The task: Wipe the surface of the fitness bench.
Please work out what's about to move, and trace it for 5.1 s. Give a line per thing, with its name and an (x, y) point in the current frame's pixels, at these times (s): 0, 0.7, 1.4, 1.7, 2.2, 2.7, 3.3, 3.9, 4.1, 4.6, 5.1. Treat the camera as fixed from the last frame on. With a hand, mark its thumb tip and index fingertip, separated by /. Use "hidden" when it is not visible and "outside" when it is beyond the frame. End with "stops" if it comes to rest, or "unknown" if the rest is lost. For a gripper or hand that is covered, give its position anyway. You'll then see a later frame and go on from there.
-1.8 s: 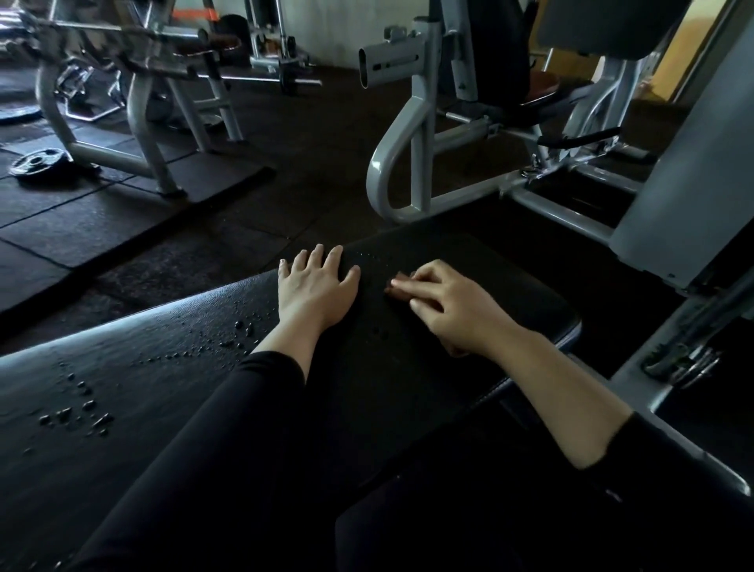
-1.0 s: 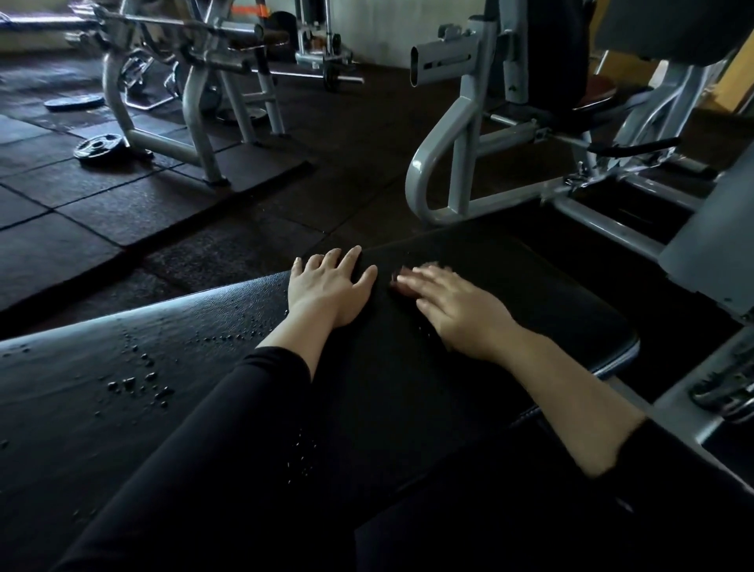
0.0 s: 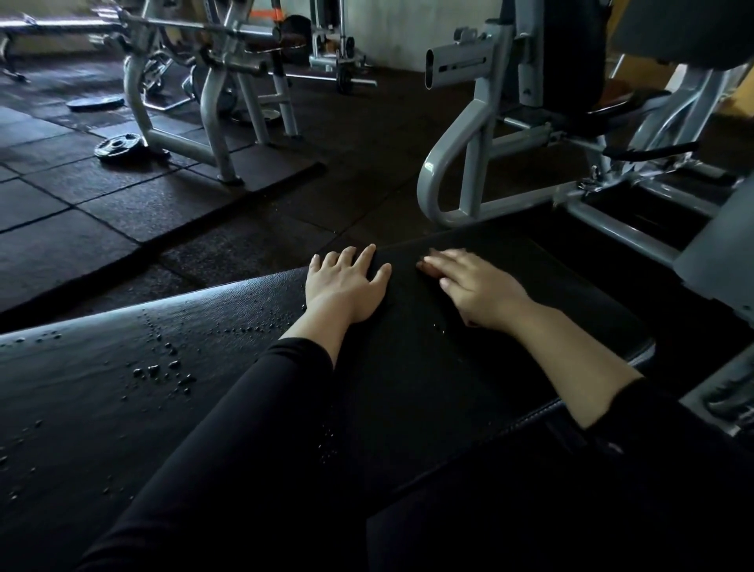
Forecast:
small brown cloth: (434, 265) (433, 237) (410, 241) (375, 245) (382, 240) (420, 255) (430, 292) (480, 351) (440, 349) (439, 347) (417, 307)
left hand: (387, 264)/(369, 241) (386, 262)/(369, 239) (370, 259)/(355, 239) (369, 261)/(353, 239) (369, 262)/(352, 240) (374, 272)/(357, 243) (313, 382)/(294, 330) (312, 383)/(293, 329) (311, 393)/(293, 330) (313, 390)/(293, 330) (311, 397)/(295, 327)
right hand: (438, 277)/(423, 252) (433, 240)/(424, 222) (417, 245)/(401, 231) (374, 244)/(363, 235) (386, 241)/(372, 233) (429, 264)/(410, 243) (440, 305)/(414, 281) (495, 364)/(463, 333) (444, 362)/(420, 327) (444, 357)/(415, 323) (422, 315)/(401, 293)

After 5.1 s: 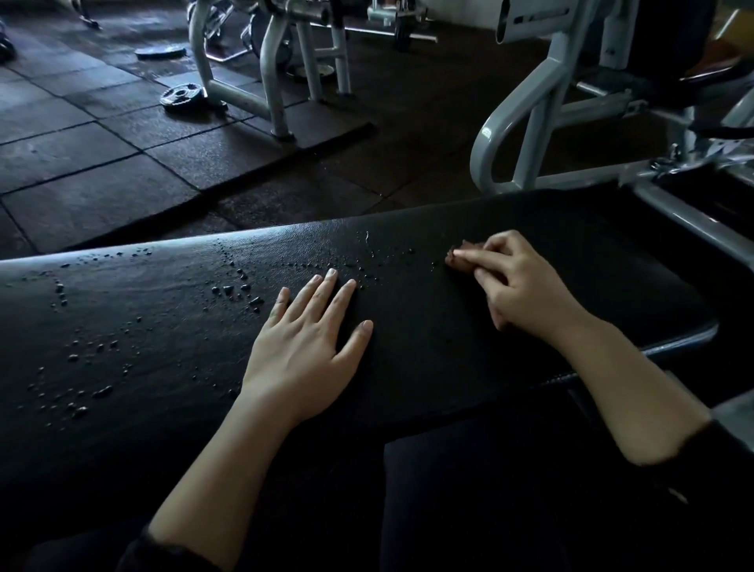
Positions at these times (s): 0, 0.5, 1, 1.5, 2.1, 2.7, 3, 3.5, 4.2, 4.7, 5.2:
small brown cloth: (469, 261) (418, 253) (415, 277) (421, 313) (398, 321) (411, 230) (353, 255) (373, 251) (373, 280) (368, 324) (337, 396)
left hand: (368, 323)/(353, 265) (368, 323)/(353, 266) (362, 323)/(350, 266) (354, 322)/(349, 266) (334, 296)/(322, 254) (328, 296)/(313, 251) (328, 301)/(313, 252) (325, 301)/(314, 251) (332, 295)/(317, 255) (235, 350)/(250, 288) (241, 338)/(250, 290)
right hand: (474, 268)/(455, 246) (427, 265)/(405, 236) (433, 289)/(401, 263) (445, 336)/(408, 312) (410, 367)/(372, 319) (412, 239)/(408, 207) (352, 267)/(332, 233) (378, 265)/(355, 233) (384, 301)/(351, 260) (383, 349)/(345, 310) (366, 424)/(320, 405)

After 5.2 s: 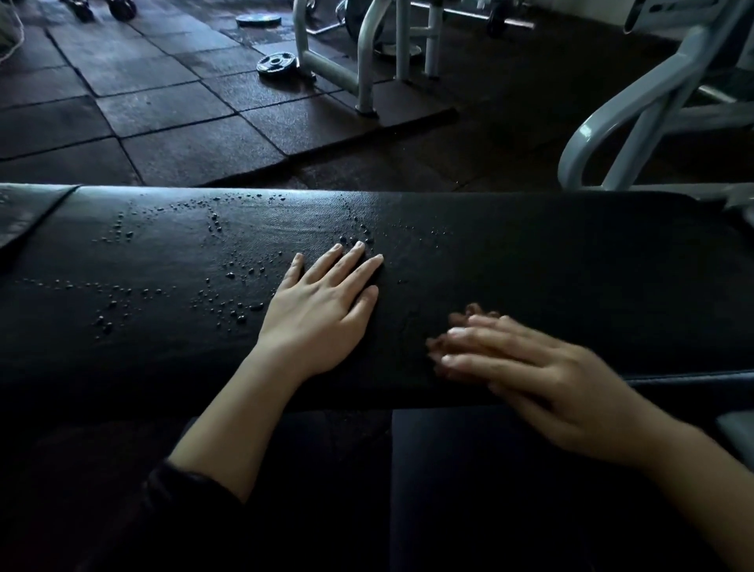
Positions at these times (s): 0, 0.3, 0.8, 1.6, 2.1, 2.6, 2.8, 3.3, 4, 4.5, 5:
small brown cloth: (465, 348) (438, 295) (452, 291) (416, 332) (390, 243) (385, 265) (421, 236) (387, 228) (369, 248) (389, 194) (333, 194)
left hand: (374, 283)/(382, 243) (374, 281)/(382, 241) (372, 279)/(382, 241) (369, 271)/(368, 233) (357, 265)/(343, 224) (354, 263)/(343, 226) (355, 265)/(344, 227) (350, 258)/(337, 227) (332, 243)/(314, 206) stops
right hand: (491, 378)/(449, 353) (442, 325)/(410, 297) (465, 307)/(432, 282) (443, 347)/(403, 307) (403, 254)/(385, 224) (387, 279)/(368, 247) (432, 249)/(419, 216) (397, 237)/(385, 205) (367, 256)/(339, 220) (384, 179)/(376, 182) (336, 194)/(324, 177)

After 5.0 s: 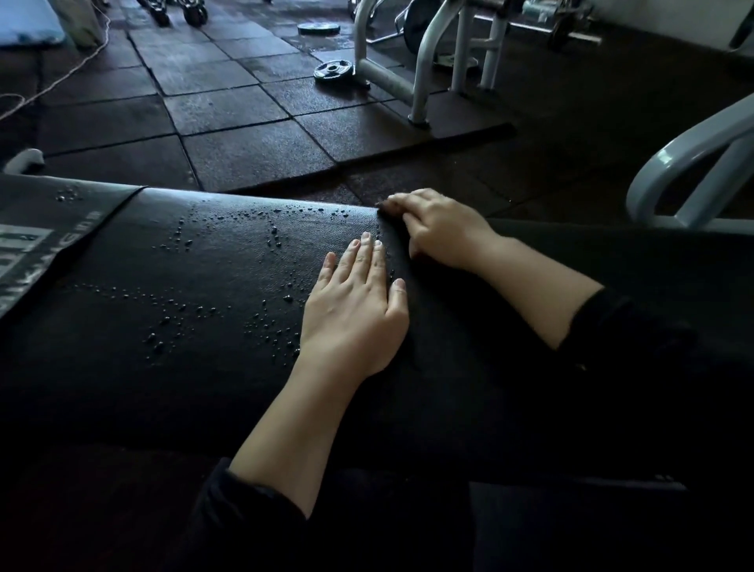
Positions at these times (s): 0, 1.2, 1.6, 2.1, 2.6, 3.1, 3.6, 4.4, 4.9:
small brown cloth: (398, 215) (431, 288) (418, 294) (299, 399) (254, 403) (265, 358) (307, 375) (309, 315) (332, 248)
left hand: (395, 273)/(374, 229) (374, 286)/(370, 241) (204, 333)/(215, 276) (201, 329)/(212, 275) (196, 328)/(209, 275) (194, 326)/(211, 275) (215, 292)/(222, 249) (222, 270)/(226, 230) (217, 269)/(224, 230)
right hand: (403, 215)/(389, 195) (440, 306)/(402, 270) (416, 309)/(389, 275) (318, 440)/(272, 400) (269, 447)/(218, 412) (274, 388)/(239, 356) (339, 385)/(297, 365) (326, 337)/(298, 305) (345, 268)/(322, 235)

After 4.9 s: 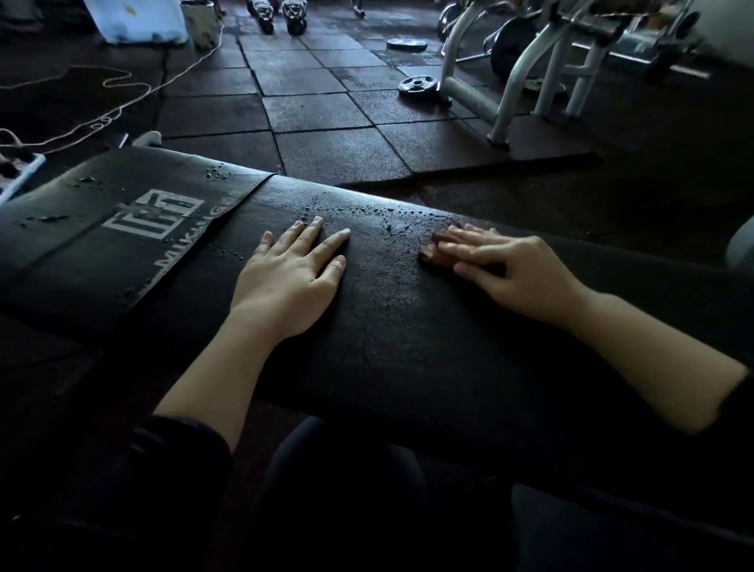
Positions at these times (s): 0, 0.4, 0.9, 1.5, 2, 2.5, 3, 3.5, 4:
small brown cloth: (448, 251) (385, 245) (471, 216) (412, 288) (392, 278) (310, 377) (285, 376) (315, 318) (330, 320)
left hand: (341, 255)/(349, 221) (341, 254)/(347, 220) (341, 256)/(347, 222) (323, 259)/(326, 223) (248, 278)/(259, 238) (237, 273)/(254, 239) stops
right hand: (456, 271)/(441, 237) (391, 252)/(368, 230) (475, 210)/(466, 203) (414, 306)/(389, 277) (395, 291)/(372, 261) (331, 400)/(292, 378) (298, 415)/(258, 400) (310, 350)/(312, 287) (325, 298)/(321, 289)

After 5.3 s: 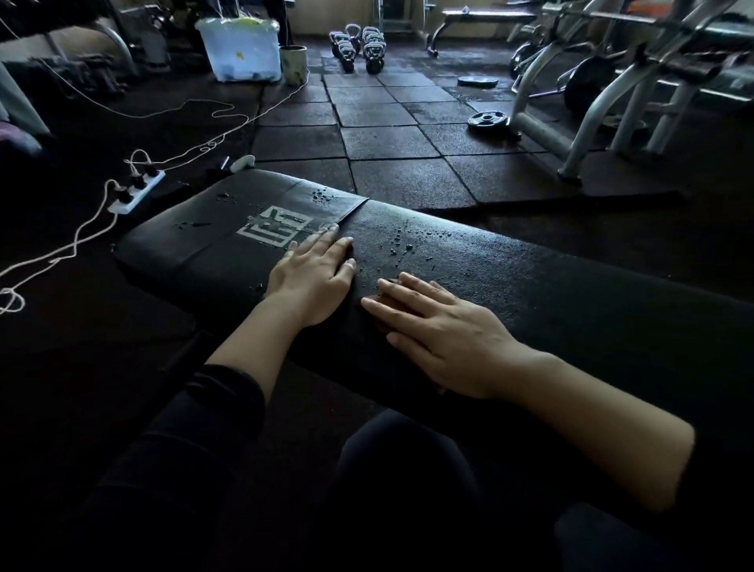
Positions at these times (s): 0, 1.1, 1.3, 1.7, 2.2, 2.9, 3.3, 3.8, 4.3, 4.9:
small brown cloth: (410, 316) (453, 229) (444, 259) (488, 228) (407, 270) (321, 281) (349, 294) (333, 317) (338, 247) (356, 223)
left hand: (351, 257)/(349, 230) (347, 254)/(347, 226) (348, 253)/(347, 226) (347, 255)/(347, 227) (347, 252)/(346, 222) (250, 269)/(268, 244) (249, 268)/(268, 244) (252, 269)/(269, 243) (269, 249)/(278, 226) (275, 246)/(280, 222)
right hand: (391, 332)/(365, 297) (440, 225)/(433, 206) (424, 263)/(412, 233) (478, 223)/(469, 212) (405, 281)/(387, 246) (296, 286)/(289, 251) (351, 303)/(323, 281) (341, 328)/(308, 311) (335, 260)/(310, 246) (359, 230)/(340, 217)

